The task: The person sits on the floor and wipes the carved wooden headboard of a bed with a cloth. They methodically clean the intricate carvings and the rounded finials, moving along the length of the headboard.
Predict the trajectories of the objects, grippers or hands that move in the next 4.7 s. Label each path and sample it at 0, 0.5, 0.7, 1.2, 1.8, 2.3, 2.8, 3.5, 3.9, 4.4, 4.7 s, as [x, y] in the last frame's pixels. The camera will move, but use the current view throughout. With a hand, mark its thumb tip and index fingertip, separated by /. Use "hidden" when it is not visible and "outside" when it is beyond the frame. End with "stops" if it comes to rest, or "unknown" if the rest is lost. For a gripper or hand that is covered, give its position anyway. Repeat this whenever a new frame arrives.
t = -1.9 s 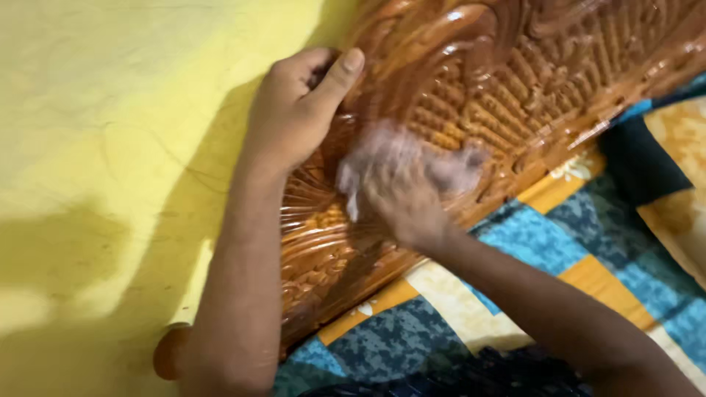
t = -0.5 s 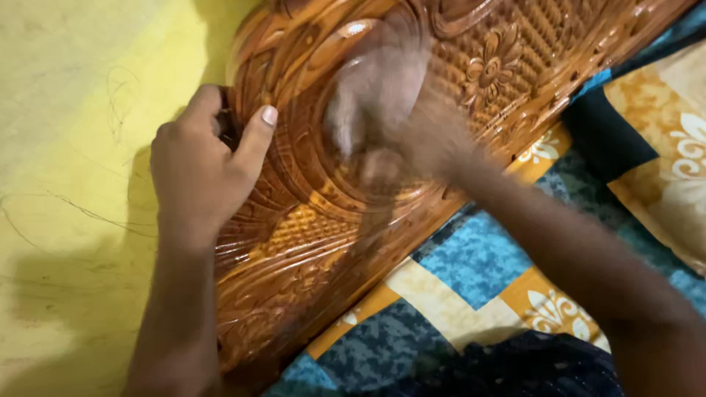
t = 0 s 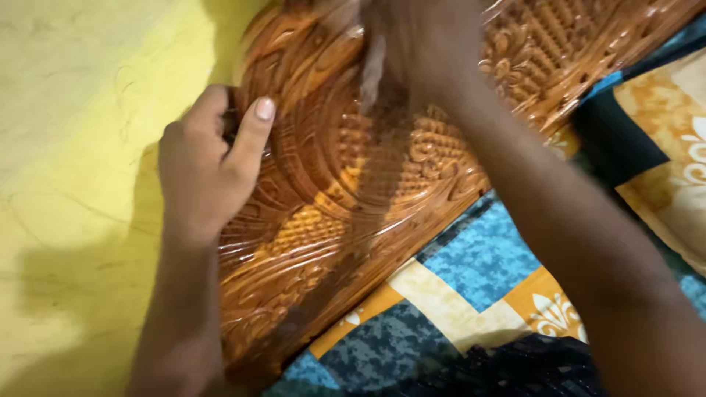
pale pink cloth: [353, 73] [321, 37] [285, 174] [338, 209] [356, 192] [405, 214] [400, 226] [444, 170] [445, 198] [412, 204] [408, 217]
left hand: [264, 108]/[245, 135] [227, 104]/[238, 137] [198, 100]/[222, 137] [236, 107]/[248, 119] [281, 98]/[229, 94] [269, 98]/[234, 109] [251, 142]/[228, 113] [296, 147]/[290, 120] [349, 236]/[337, 206] [355, 245]/[350, 219] [359, 246]/[352, 220]

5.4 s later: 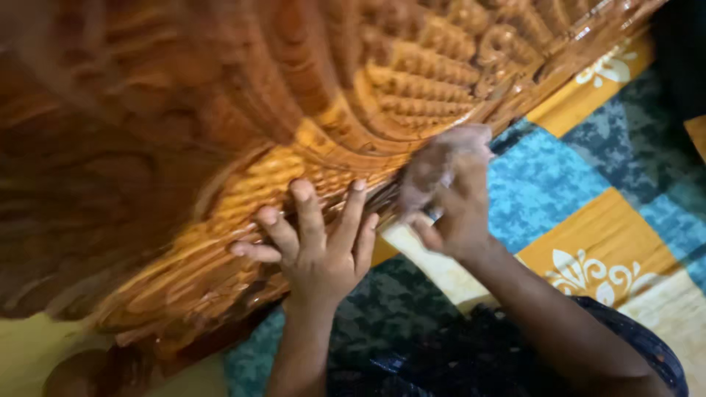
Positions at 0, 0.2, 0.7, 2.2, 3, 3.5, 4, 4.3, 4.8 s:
pale pink cloth: [441, 163] [454, 152] [449, 159] [465, 145] [504, 138] [496, 133] [476, 141] [468, 139] [466, 151]
right hand: [407, 216]/[418, 177] [412, 192]/[425, 155] [417, 193]/[425, 176] [406, 187]/[464, 128] [433, 173]/[466, 145] [477, 153]/[483, 140] [431, 185]/[462, 142] [425, 176]/[461, 126] [391, 217]/[442, 147]

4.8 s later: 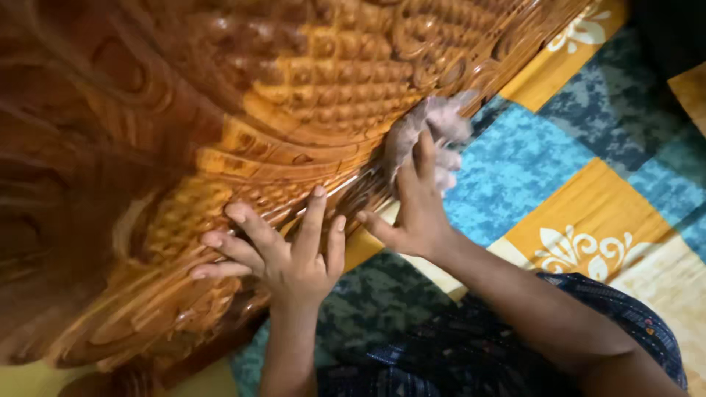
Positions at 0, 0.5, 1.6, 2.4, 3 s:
pale pink cloth: [428, 138] [441, 112] [408, 149] [412, 133] [460, 103]
left hand: [339, 218]/[315, 189] [338, 218]/[314, 191] [341, 214]/[318, 184] [346, 216]/[323, 180] [362, 232]/[326, 183]
right hand: [362, 215]/[402, 137] [381, 166]/[424, 97] [352, 233]/[384, 162] [366, 209]/[379, 143] [390, 164]/[434, 94]

